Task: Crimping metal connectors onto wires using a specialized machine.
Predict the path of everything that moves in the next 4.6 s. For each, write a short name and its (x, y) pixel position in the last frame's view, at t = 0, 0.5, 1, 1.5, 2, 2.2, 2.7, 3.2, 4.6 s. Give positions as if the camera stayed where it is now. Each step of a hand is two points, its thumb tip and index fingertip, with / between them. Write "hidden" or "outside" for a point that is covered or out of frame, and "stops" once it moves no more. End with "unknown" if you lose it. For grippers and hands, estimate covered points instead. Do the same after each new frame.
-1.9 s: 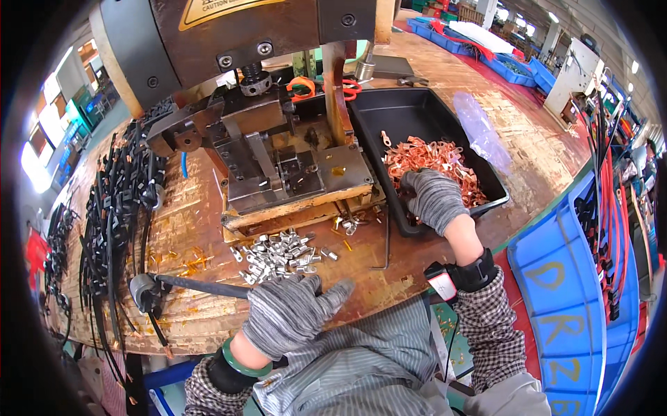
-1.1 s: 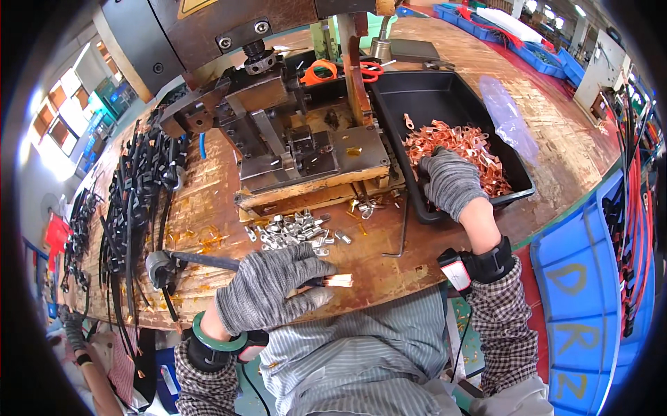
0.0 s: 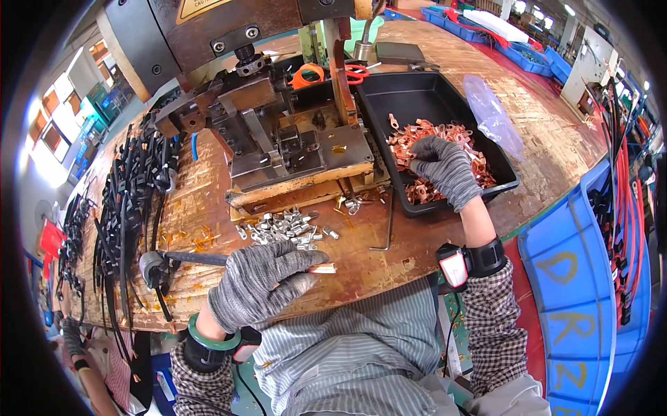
black cable assembly with round housing: (196, 258) (195, 257) (192, 257) (194, 256) (196, 256) (196, 255) (204, 213) (205, 184) (204, 179)
copper ring terminal: (415, 158) (418, 154) (373, 243) (348, 257) (338, 264) (328, 263) (291, 203) (282, 167) (275, 163)
left hand: (312, 283)/(320, 259) (312, 283)/(319, 259) (313, 277)/(315, 258) (312, 278)/(317, 257) (312, 279)/(315, 257) (312, 281)/(311, 253) (221, 217)/(217, 223) (216, 191)/(211, 196) (204, 183)/(199, 174)
right hand: (410, 163)/(414, 154) (423, 150)/(423, 139) (384, 237)/(374, 231) (358, 259)/(352, 250) (346, 269)/(339, 254) (339, 266)/(339, 249) (306, 200)/(302, 193) (301, 157)/(291, 152) (328, 121)/(326, 120)

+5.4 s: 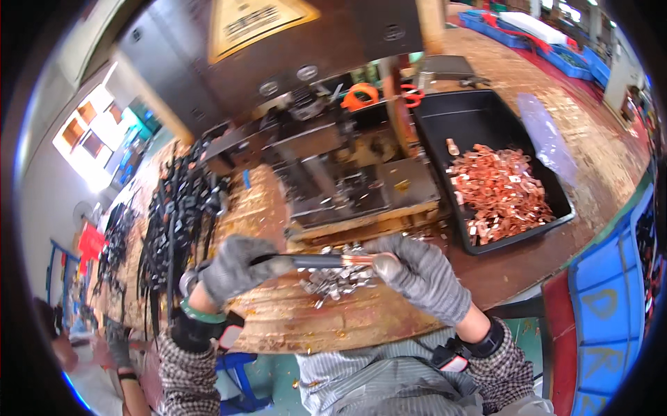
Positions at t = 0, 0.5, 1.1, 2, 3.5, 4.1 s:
black cable assembly with round housing: (273, 260) (273, 281) (280, 306) hidden hidden hidden
copper ring terminal: (365, 259) (402, 303) (492, 306) hidden hidden hidden
left hand: (288, 268)/(273, 267) (232, 285)/(216, 262) (218, 301)/(203, 292) (380, 402)/(400, 361) (229, 233)/(215, 217) (195, 209)/(189, 195)
right hand: (383, 262)/(376, 246) (401, 308)/(403, 313) (469, 342)/(458, 313) unknown

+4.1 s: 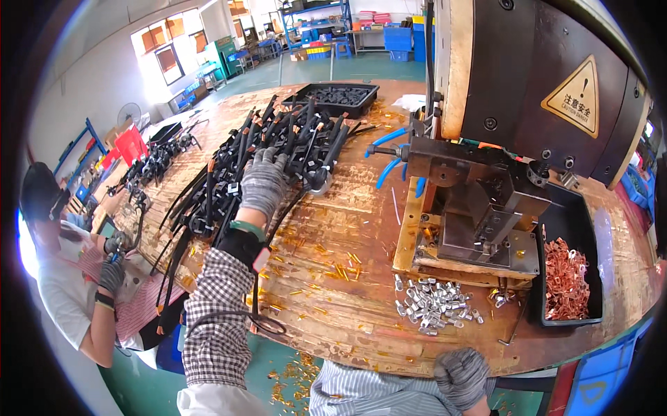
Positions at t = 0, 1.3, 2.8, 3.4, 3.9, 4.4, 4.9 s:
black cable assembly with round housing: (267, 164) (361, 321) (365, 322) (384, 335) (392, 332) stops
black cable assembly with round housing: hidden (211, 229) (211, 229) (211, 220) (199, 233) (201, 237) (200, 242)
left hand: (283, 174)/(282, 155) (399, 386)/(434, 355) (367, 354)/(377, 339) (216, 195)/(216, 187) (201, 205)/(203, 196) (209, 216)/(209, 205) (207, 222)/(206, 210)
right hand: (437, 367)/(441, 363) (419, 380)/(427, 369) (435, 379)/(442, 371) (453, 374)/(453, 364) (460, 368)/(456, 364) stops

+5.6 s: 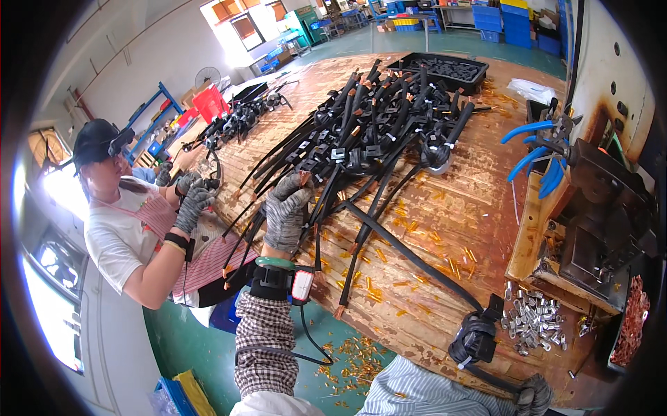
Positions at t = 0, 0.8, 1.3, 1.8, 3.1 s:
black cable assembly with round housing: (474, 338) (471, 335) (465, 333) (466, 326) (461, 324)
black cable assembly with round housing: (298, 211) (300, 206) (300, 183) (312, 182) (395, 183)
left hand: (304, 195)/(303, 178) (305, 183)/(308, 171) (307, 151)/(307, 143) (302, 189)/(284, 170) (398, 193)/(379, 154)
right hand: (522, 392)/(524, 383) (519, 396)/(522, 383) (511, 395)/(516, 386) (505, 393)/(510, 387) (501, 392)/(508, 389)

